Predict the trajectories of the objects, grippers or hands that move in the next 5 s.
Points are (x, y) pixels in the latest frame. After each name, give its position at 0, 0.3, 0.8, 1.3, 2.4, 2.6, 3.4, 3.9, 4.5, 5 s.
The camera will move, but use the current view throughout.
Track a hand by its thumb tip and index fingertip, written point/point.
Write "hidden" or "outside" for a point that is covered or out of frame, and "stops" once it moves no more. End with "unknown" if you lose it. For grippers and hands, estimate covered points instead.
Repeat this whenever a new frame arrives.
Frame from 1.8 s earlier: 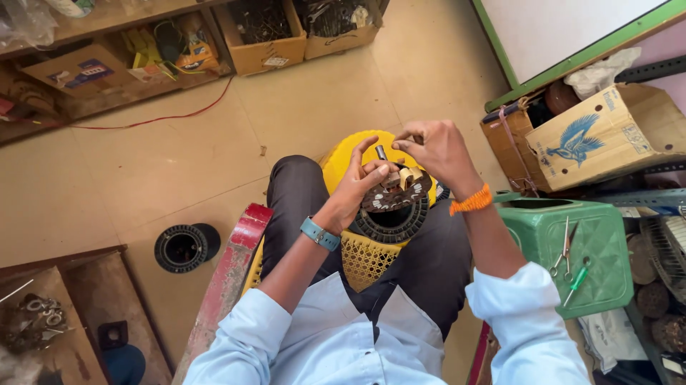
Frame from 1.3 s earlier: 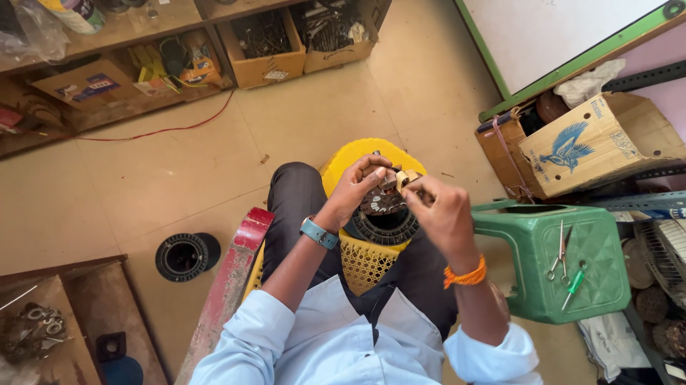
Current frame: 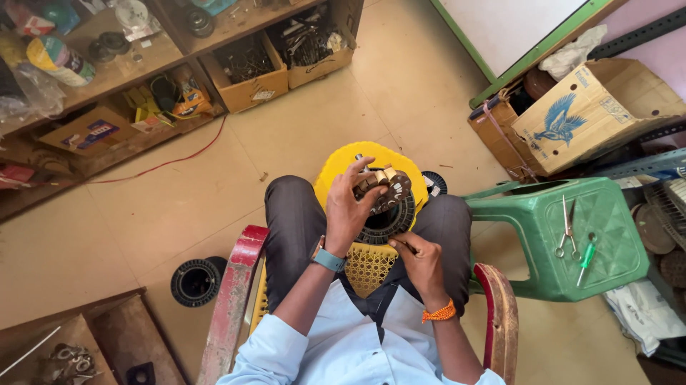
left hand: (386, 190)/(371, 158) (391, 181)/(385, 165) (389, 186)/(389, 176) (371, 202)/(356, 171) (363, 165)/(360, 150) (377, 167)/(365, 145) (372, 172)/(374, 152) (383, 193)/(371, 174) (387, 194)/(371, 179) (383, 192)/(370, 180)
right hand: (393, 241)/(394, 238) (391, 238)/(390, 235) (388, 241)/(386, 239) (428, 226)/(422, 226) (359, 144)/(362, 139) (359, 133)/(364, 129) (389, 220)/(392, 221) (417, 223)/(416, 223) (424, 233)/(423, 231) (434, 157)/(442, 159)

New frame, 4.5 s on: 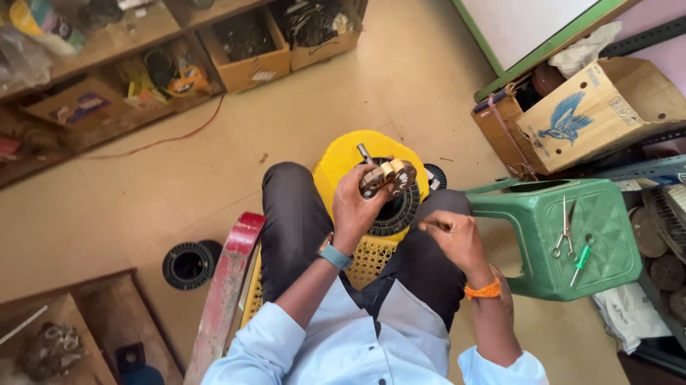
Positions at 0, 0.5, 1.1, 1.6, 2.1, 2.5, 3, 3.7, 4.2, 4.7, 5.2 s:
left hand: (390, 186)/(374, 170) (386, 183)/(373, 171) (389, 187)/(376, 176) (376, 158)/(371, 142) (376, 164)/(378, 160) (388, 192)/(373, 167) (382, 182)/(370, 165) (372, 160)/(366, 147) (371, 158)/(372, 149) (386, 178)/(374, 164) (387, 181)/(371, 167)
right hand: (424, 227)/(423, 225) (441, 151)/(448, 153) (368, 135)/(374, 130) (365, 127)/(371, 122) (396, 196)/(402, 198) (402, 215)/(408, 221) (414, 143)/(415, 134) (377, 132)/(377, 127) (390, 204)/(391, 203) (430, 181)/(432, 180) (380, 138)/(381, 132)

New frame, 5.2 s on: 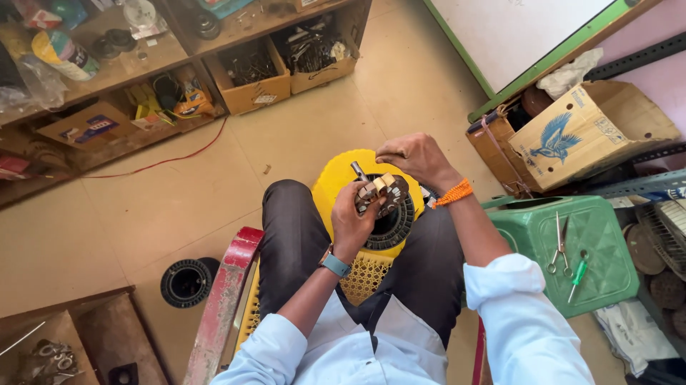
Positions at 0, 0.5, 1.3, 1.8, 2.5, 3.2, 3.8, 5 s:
left hand: (383, 199)/(367, 184) (361, 176)/(360, 172) (362, 177)/(366, 177) (357, 179)/(364, 180) (379, 201)/(368, 188) (383, 205)/(370, 192) (384, 204)/(372, 192) (374, 184)/(378, 180)
right hand: (375, 157)/(376, 151) (362, 149)/(364, 145) (390, 198)/(392, 199) (382, 229)/(383, 231) (402, 172)/(402, 165) (423, 172)/(419, 169) (391, 156)/(392, 151) (402, 197)/(404, 193)

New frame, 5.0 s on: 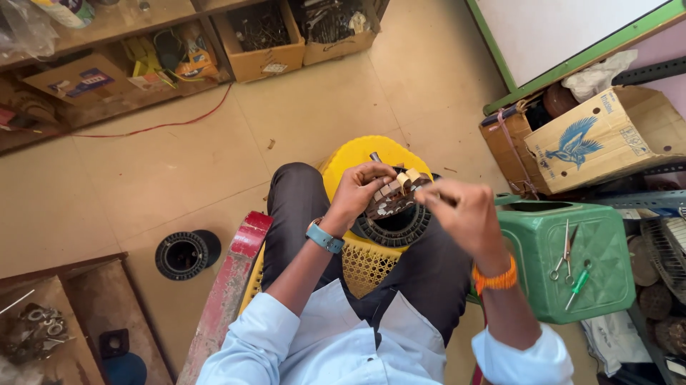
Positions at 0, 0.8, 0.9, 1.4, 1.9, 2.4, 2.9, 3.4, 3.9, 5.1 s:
left hand: (391, 176)/(395, 171) (404, 219)/(396, 174) (409, 217)/(391, 178) (394, 192)/(382, 178) (405, 202)/(387, 181) (397, 194)/(385, 180) (398, 195)/(386, 181) (401, 199)/(390, 184) (397, 198)/(395, 160) (403, 195)/(400, 171)
right hand: (423, 195)/(424, 190) (393, 235)/(393, 236) (395, 240)/(396, 239) (458, 166)/(456, 163) (440, 207)/(436, 206) (463, 214)/(458, 213) (427, 138)/(426, 132) (470, 201)/(464, 202) (433, 194)/(424, 178) (429, 219)/(425, 214)

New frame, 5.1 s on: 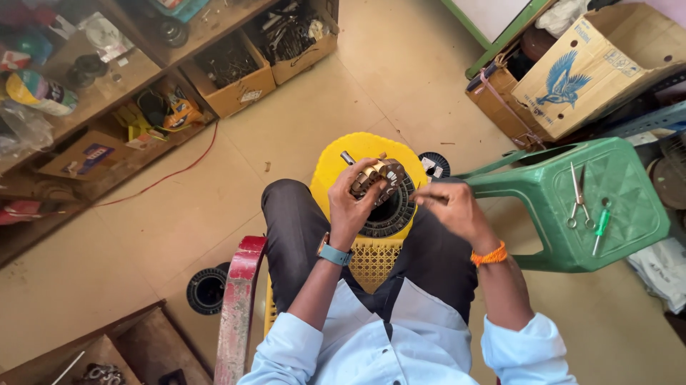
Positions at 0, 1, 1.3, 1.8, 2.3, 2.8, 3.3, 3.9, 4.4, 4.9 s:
round metal fan stator with shaft: (376, 182) (384, 181) (384, 178) (387, 183) (384, 180) (396, 197) (394, 210) (397, 207) (379, 181) (381, 178)
left hand: (383, 183)/(374, 161) (390, 188)/(381, 160) (392, 186)/(381, 159) (358, 157)/(366, 156) (373, 166)/(369, 157) (408, 218)/(386, 178) (421, 244)/(404, 211) (398, 225)/(383, 197) (383, 186)/(360, 165) (383, 183)/(366, 172)
right hand: (419, 200)/(415, 196) (393, 142)/(395, 136) (365, 144)/(366, 139) (349, 147)/(351, 139) (396, 183)/(401, 181) (400, 208)/(408, 210) (403, 219)/(408, 211) (401, 202)/(405, 198) (413, 211)/(413, 209) (391, 145)/(394, 139)

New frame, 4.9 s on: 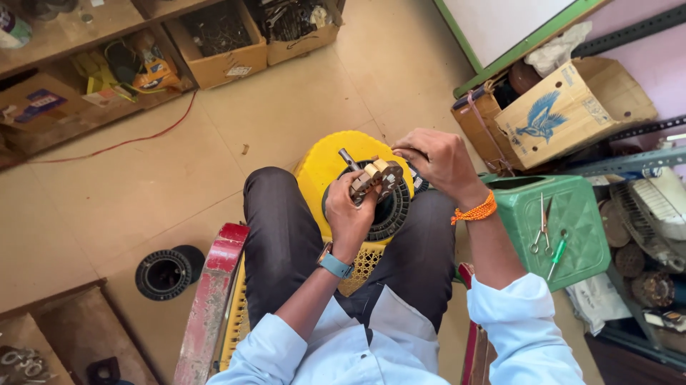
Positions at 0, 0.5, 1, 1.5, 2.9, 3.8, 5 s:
round metal fan stator with shaft: (376, 182) (378, 183) (374, 187) (374, 184) (363, 183) (361, 183) (369, 182)
left hand: (377, 187)/(362, 173) (380, 189)/(367, 179) (356, 166)/(338, 151) (368, 167)/(370, 156) (355, 176)/(356, 155) (350, 179)/(348, 164) (372, 186)/(357, 175)
right hand: (395, 151)/(399, 146) (369, 145)/(373, 140) (342, 145)/(348, 136) (373, 148)/(381, 142) (387, 186)/(381, 188) (380, 224)/(378, 218) (396, 145)/(396, 138)

